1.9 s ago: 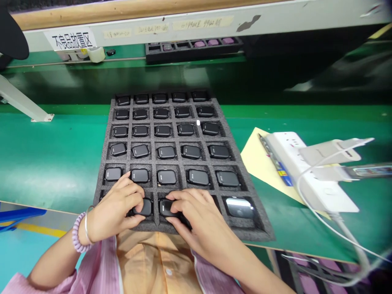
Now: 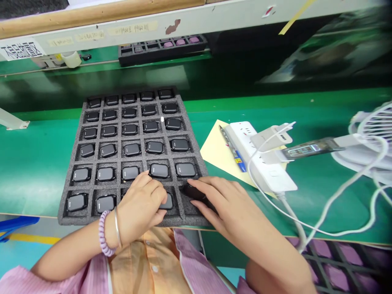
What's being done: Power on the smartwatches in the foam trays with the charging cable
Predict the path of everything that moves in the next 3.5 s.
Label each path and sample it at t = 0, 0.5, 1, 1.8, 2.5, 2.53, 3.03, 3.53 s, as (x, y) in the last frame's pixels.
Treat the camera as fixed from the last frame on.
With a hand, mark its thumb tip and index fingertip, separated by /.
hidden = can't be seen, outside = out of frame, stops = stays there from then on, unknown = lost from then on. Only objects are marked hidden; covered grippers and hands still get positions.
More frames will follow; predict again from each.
black smartwatch: (194, 192) (208, 197) (195, 198) (229, 191) (218, 197) (222, 195) (198, 200) (197, 201)
right hand: (198, 197)/(187, 183) (200, 193)/(200, 192) (202, 193)/(194, 191) (241, 199)/(230, 185) (221, 206)/(227, 192) (225, 205)/(228, 191) (197, 205)/(207, 205) (196, 206)/(204, 205)

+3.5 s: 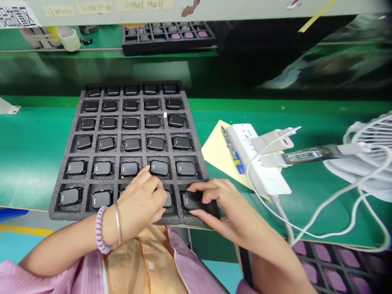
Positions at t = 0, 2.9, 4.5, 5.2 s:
dark gray foam tray of smartwatches: (131, 149) hidden (126, 181) (126, 181)
black smartwatch: (194, 199) (188, 120) stops
white charging cable: (293, 218) (293, 218) hidden (144, 124)
white charging cable: hidden (363, 217) outside (304, 204)
right hand: (194, 205)/(203, 205) (385, 205)/(383, 206) (377, 241)/(364, 247) unknown

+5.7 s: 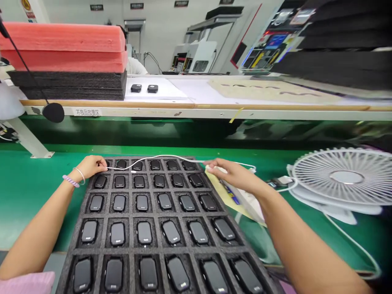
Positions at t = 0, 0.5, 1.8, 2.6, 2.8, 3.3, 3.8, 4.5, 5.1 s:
white charging cable: (165, 156) (169, 150) (169, 152) (170, 153) (172, 153) (171, 155) (168, 150) (173, 149) (175, 149)
white charging cable: (236, 200) (240, 205) (276, 189) (283, 187) (284, 188) (285, 189) (287, 188) (283, 187) (280, 187)
left hand: (107, 169)/(104, 169) (105, 168)/(108, 162) (111, 159)/(109, 163) (111, 157)/(112, 165) (111, 155)/(112, 164) (111, 158)/(110, 163) (125, 168)/(126, 168) (123, 166)/(126, 163) (121, 158)/(124, 162)
right hand: (205, 169)/(209, 173) (194, 167)/(192, 165) (194, 162)/(191, 165) (194, 162)/(190, 164) (195, 162)/(191, 164) (194, 163)/(190, 165) (194, 163)/(190, 165) (196, 161)/(190, 163) (190, 159)/(186, 159)

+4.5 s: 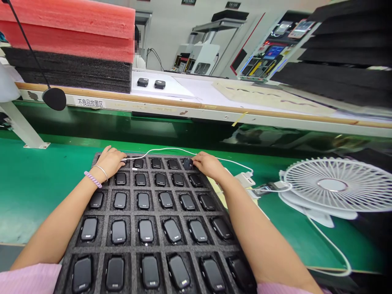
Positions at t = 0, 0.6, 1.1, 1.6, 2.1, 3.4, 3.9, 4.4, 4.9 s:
white charging cable: (175, 148) (176, 147) (168, 152) (166, 153) (165, 151) (173, 147) stops
white charging cable: (276, 190) (275, 190) (274, 189) (273, 189) (273, 189) (275, 188) (223, 180) (213, 183) (213, 183)
left hand: (123, 162)/(125, 159) (121, 154)/(123, 158) (122, 153)/(124, 157) (125, 153)/(120, 161) (124, 151)/(124, 154) (136, 155)/(138, 159) stops
right hand: (195, 161)/(189, 162) (190, 158)/(186, 159) (181, 160)/(176, 161) (177, 160)/(173, 162) (176, 160)/(172, 163) (179, 157)/(176, 162) (163, 163)/(160, 165) (164, 160)/(159, 159) (163, 160)/(158, 160)

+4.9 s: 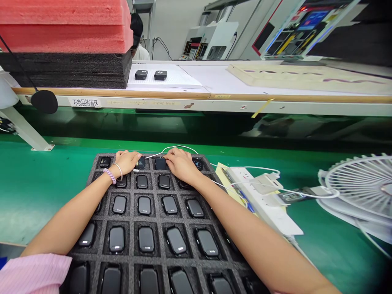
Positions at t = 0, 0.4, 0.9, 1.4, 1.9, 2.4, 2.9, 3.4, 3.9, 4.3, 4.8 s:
black smartwatch: (161, 163) (161, 163) (161, 163) (160, 164) (160, 164) (160, 162) (166, 159) (162, 165) (172, 157) (168, 162) (168, 162)
white charging cable: (181, 146) (181, 146) (181, 146) (179, 147) (175, 148) (148, 159) (148, 166) (147, 164) stops
white charging cable: (227, 186) (228, 186) (222, 183) (217, 180) (228, 184) (211, 180) (191, 181) (301, 199) (192, 183) stops
left hand: (139, 155)/(141, 161) (140, 155)/(140, 162) (138, 155)/(142, 160) (139, 155)/(140, 163) (140, 156)/(143, 158) (100, 159)/(104, 160) (99, 187)/(104, 181) (101, 172)/(105, 174) (101, 173)/(107, 174) stops
right hand: (167, 160)/(162, 160) (170, 160)/(164, 162) (165, 164)/(163, 167) (159, 160)/(165, 161) (162, 156)/(166, 160) (157, 166)/(162, 165) (166, 158)/(168, 160) (160, 167)/(165, 166) (172, 155)/(172, 160) (166, 160)/(168, 164) (165, 160)/(169, 164)

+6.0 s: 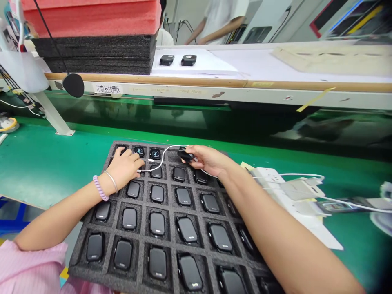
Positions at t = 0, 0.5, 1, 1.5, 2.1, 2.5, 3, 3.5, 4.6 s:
white charging cable: (171, 146) (178, 142) (185, 140) (185, 140) (185, 140) (188, 141) (190, 140) stops
white charging cable: (209, 174) (208, 173) (208, 173) (208, 173) (209, 173) (208, 173) (211, 173) (210, 171) (349, 204)
left hand: (138, 173)/(142, 168) (137, 160)/(137, 161) (142, 160)/(141, 165) (142, 160)/(140, 166) (142, 161)/(138, 167) (152, 164)/(151, 165) (158, 174)/(157, 169) (156, 160)/(155, 166) (156, 162)/(151, 172)

